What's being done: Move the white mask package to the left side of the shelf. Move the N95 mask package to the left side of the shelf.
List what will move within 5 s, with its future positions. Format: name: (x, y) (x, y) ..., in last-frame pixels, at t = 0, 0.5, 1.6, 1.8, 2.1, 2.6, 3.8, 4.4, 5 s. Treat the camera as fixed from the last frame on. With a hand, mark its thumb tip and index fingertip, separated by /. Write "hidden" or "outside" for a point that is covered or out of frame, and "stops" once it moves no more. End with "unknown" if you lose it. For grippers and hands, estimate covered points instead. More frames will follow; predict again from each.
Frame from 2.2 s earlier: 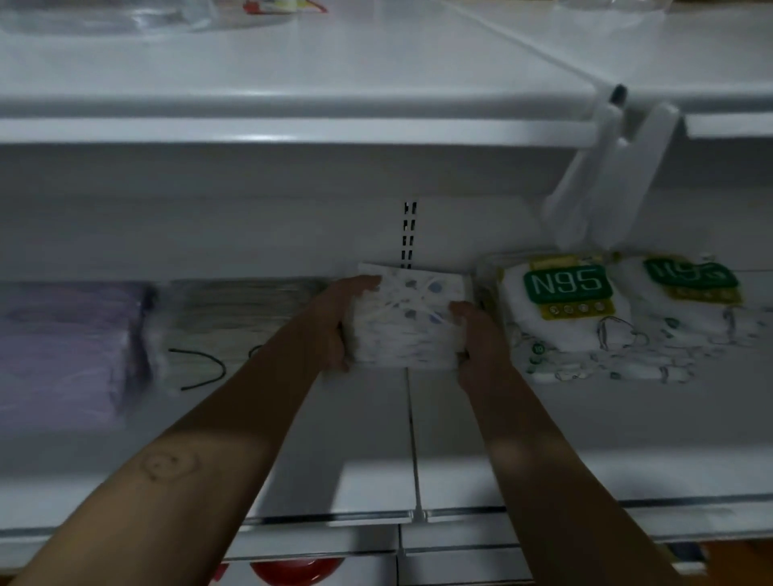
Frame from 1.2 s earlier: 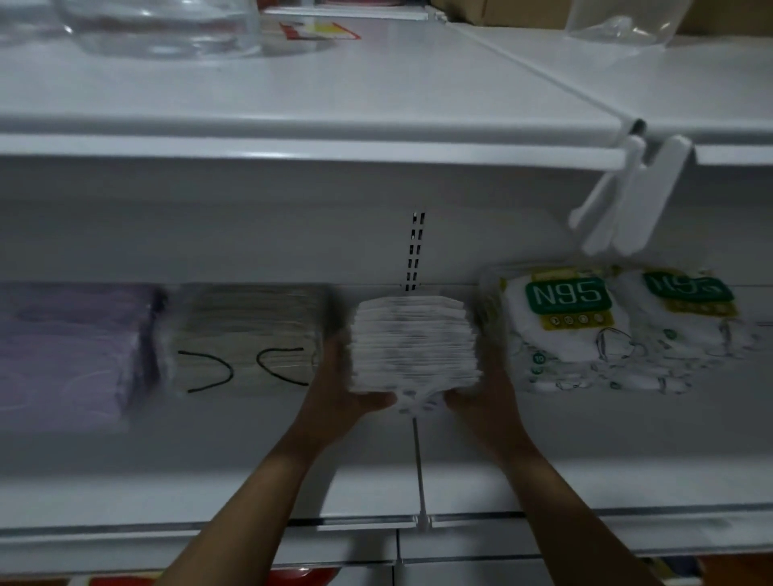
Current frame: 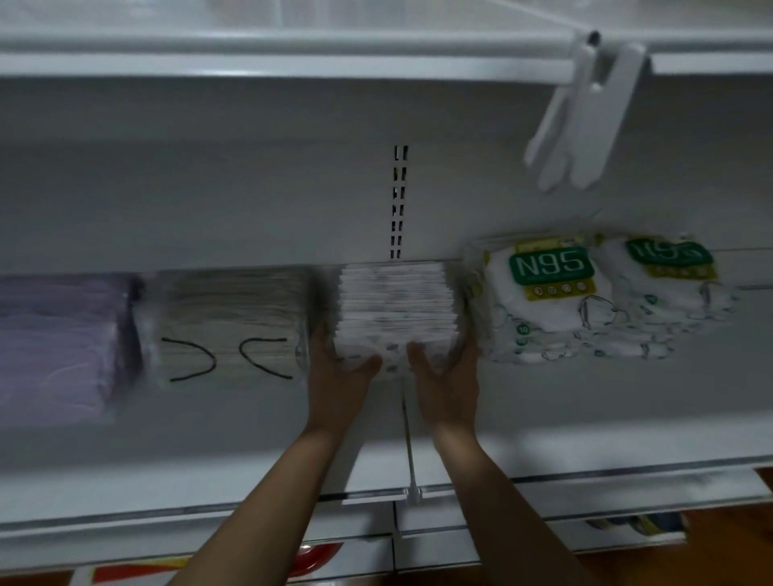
bunch of N95 mask packs: (598, 295) (598, 295) (598, 295) (598, 295) (598, 295) (598, 295) (609, 297) (607, 298) (601, 312)
left hand: (380, 354)/(352, 318) (372, 314)/(353, 309) (369, 391)/(312, 351) (425, 412)/(396, 374) (534, 361)/(475, 369) (561, 295)/(555, 317) (608, 267)/(549, 292) (593, 291)/(566, 292) (611, 354)/(532, 316)
right hand: (408, 343)/(461, 323) (424, 330)/(456, 322) (442, 370)/(478, 365) (488, 394)/(521, 391) (618, 378)/(647, 383) outside/(716, 295) (705, 271)/(662, 289) (675, 292)/(645, 299) (675, 359)/(680, 295)

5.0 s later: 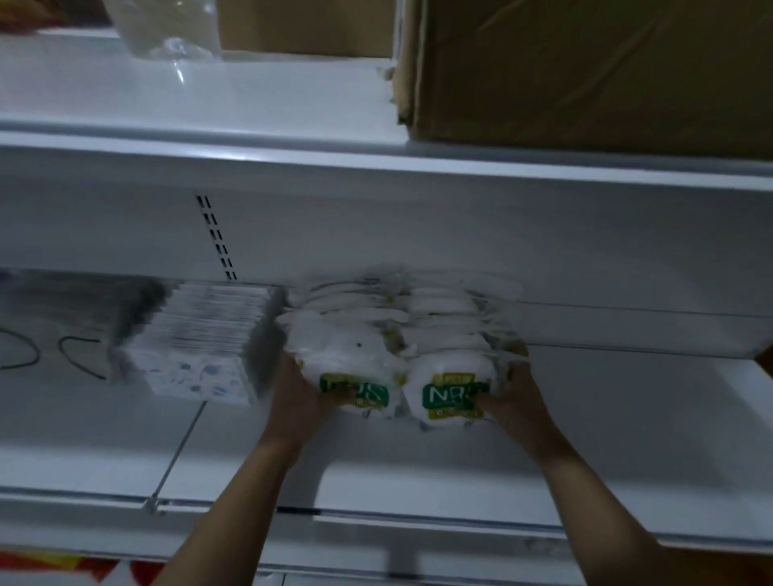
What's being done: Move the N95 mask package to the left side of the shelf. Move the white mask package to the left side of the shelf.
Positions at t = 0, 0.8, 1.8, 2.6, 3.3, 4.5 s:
stack of white patterned masks: (203, 342) (203, 342) (203, 342) (199, 350) (213, 325) (239, 331)
left hand: (363, 390)/(328, 346) (344, 392)/(333, 379) (208, 427)/(152, 407) (120, 374)/(136, 375) (189, 356)/(172, 341) (213, 358)/(185, 304)
right hand: (466, 408)/(486, 343) (449, 368)/(487, 357) (246, 494)/(268, 453) (223, 385)/(221, 392) (206, 395)/(223, 303) (234, 364)/(280, 333)

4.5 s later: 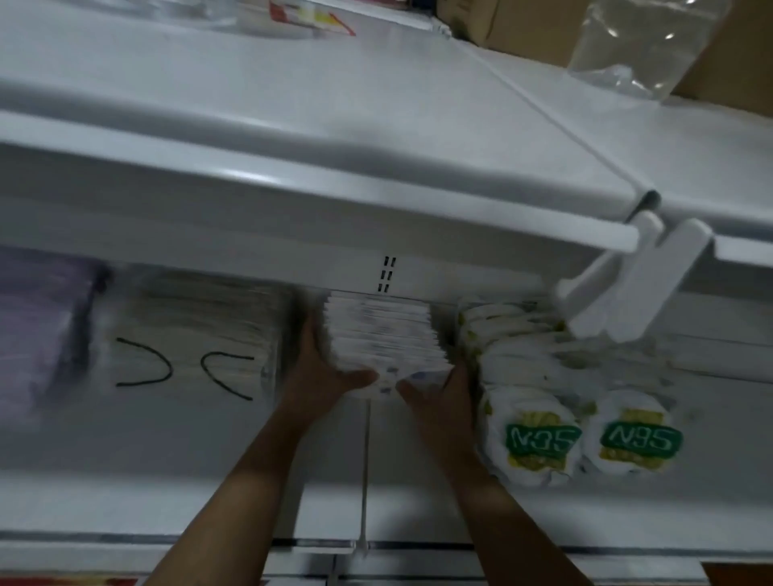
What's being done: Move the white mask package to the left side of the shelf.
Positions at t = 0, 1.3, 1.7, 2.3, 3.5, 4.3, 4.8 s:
stack of white patterned masks: (383, 347) (378, 351) (378, 351) (378, 358) (381, 365) stops
left hand: (380, 380)/(319, 313) (373, 377)/(341, 320) (378, 380)/(315, 320) (361, 367)/(318, 335) (341, 408)/(295, 365) (214, 503)/(184, 453) outside/(294, 547)
right hand: (397, 387)/(435, 353) (389, 383)/(396, 350) (386, 390)/(403, 357) (403, 375)/(421, 359) (374, 426)/(444, 388) (251, 486)/(299, 400) outside/(432, 495)

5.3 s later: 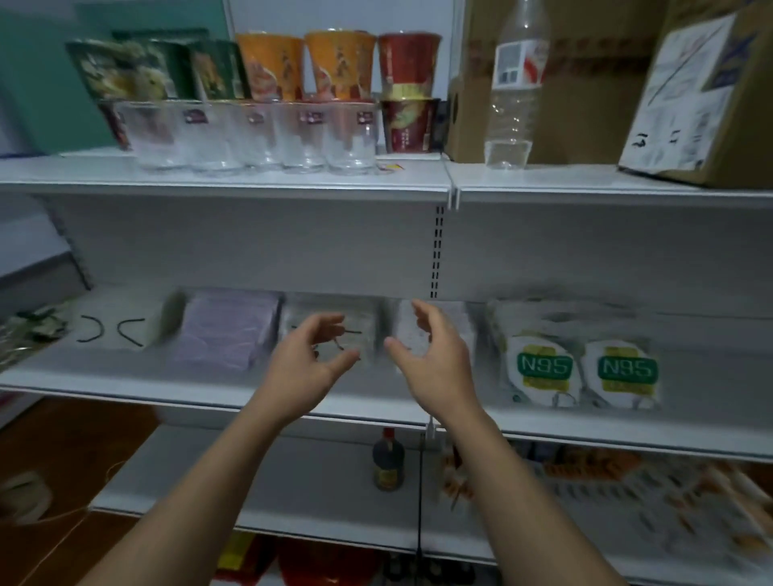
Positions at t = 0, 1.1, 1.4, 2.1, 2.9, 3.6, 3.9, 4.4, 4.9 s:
left hand: (358, 352)/(348, 318) (159, 340)/(157, 312) (115, 357)/(111, 331) (59, 346)/(52, 332) (94, 317)/(84, 319) (123, 340)/(109, 332) (166, 343)/(163, 341) (181, 325)/(185, 328) (203, 325)/(194, 323)
right hand: (387, 335)/(411, 297) (206, 327)/(237, 285) (165, 347)/(195, 312) (103, 349)/(147, 329) (144, 332)/(187, 337) (131, 313)/(181, 307) (226, 356)/(259, 351) (224, 341)/(247, 336) (226, 320)/(261, 322)

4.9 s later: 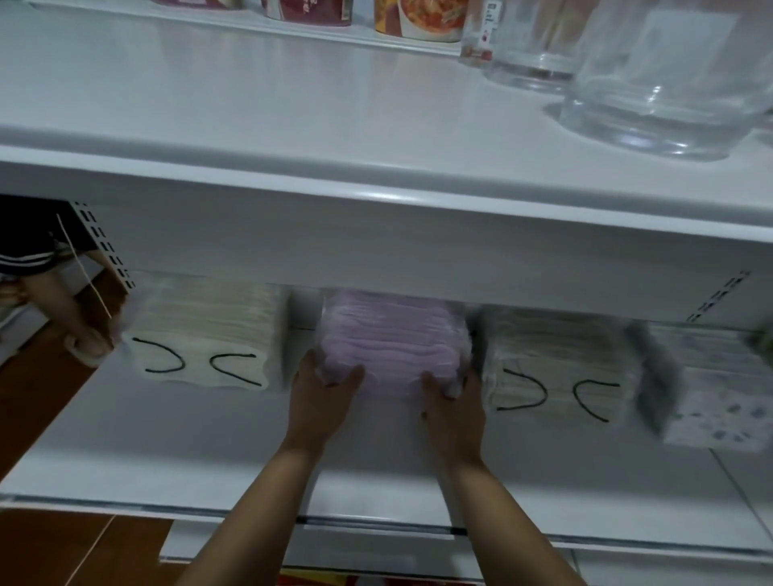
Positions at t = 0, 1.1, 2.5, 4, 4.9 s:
stack of grey masks with black loops: (560, 370) (560, 370) (559, 358) (541, 360) (541, 360)
left hand: (365, 369)/(337, 357) (363, 380)/(301, 364) (554, 394)/(549, 381) (559, 411)/(515, 403) (727, 425)/(654, 393)
right hand: (422, 373)/(450, 359) (430, 371)/(467, 365) (595, 392)/(595, 381) (636, 404)/(645, 394) (740, 428)/(737, 414)

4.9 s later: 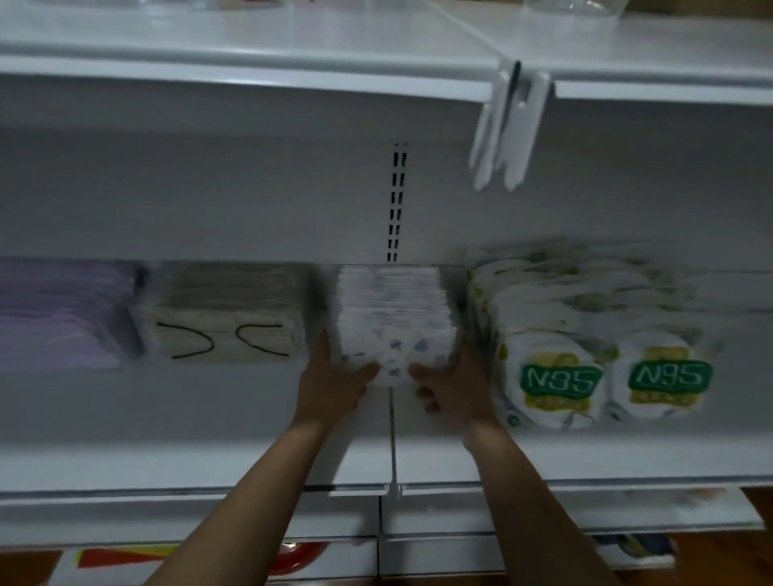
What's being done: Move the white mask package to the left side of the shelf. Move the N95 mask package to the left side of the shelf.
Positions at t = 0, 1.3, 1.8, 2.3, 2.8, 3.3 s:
bunch of N95 mask packs: (592, 336) (592, 336) (528, 335) (526, 320) stops
left hand: (379, 362)/(346, 338) (525, 437)/(484, 375) (579, 401)/(488, 333) (555, 375)/(521, 332) (549, 374)/(525, 340) (576, 383)/(522, 342)
right hand: (411, 365)/(424, 352) (546, 400)/(579, 377) (650, 395)/(697, 329) (639, 370)/(660, 326) (645, 374)/(660, 329) (640, 374)/(667, 333)

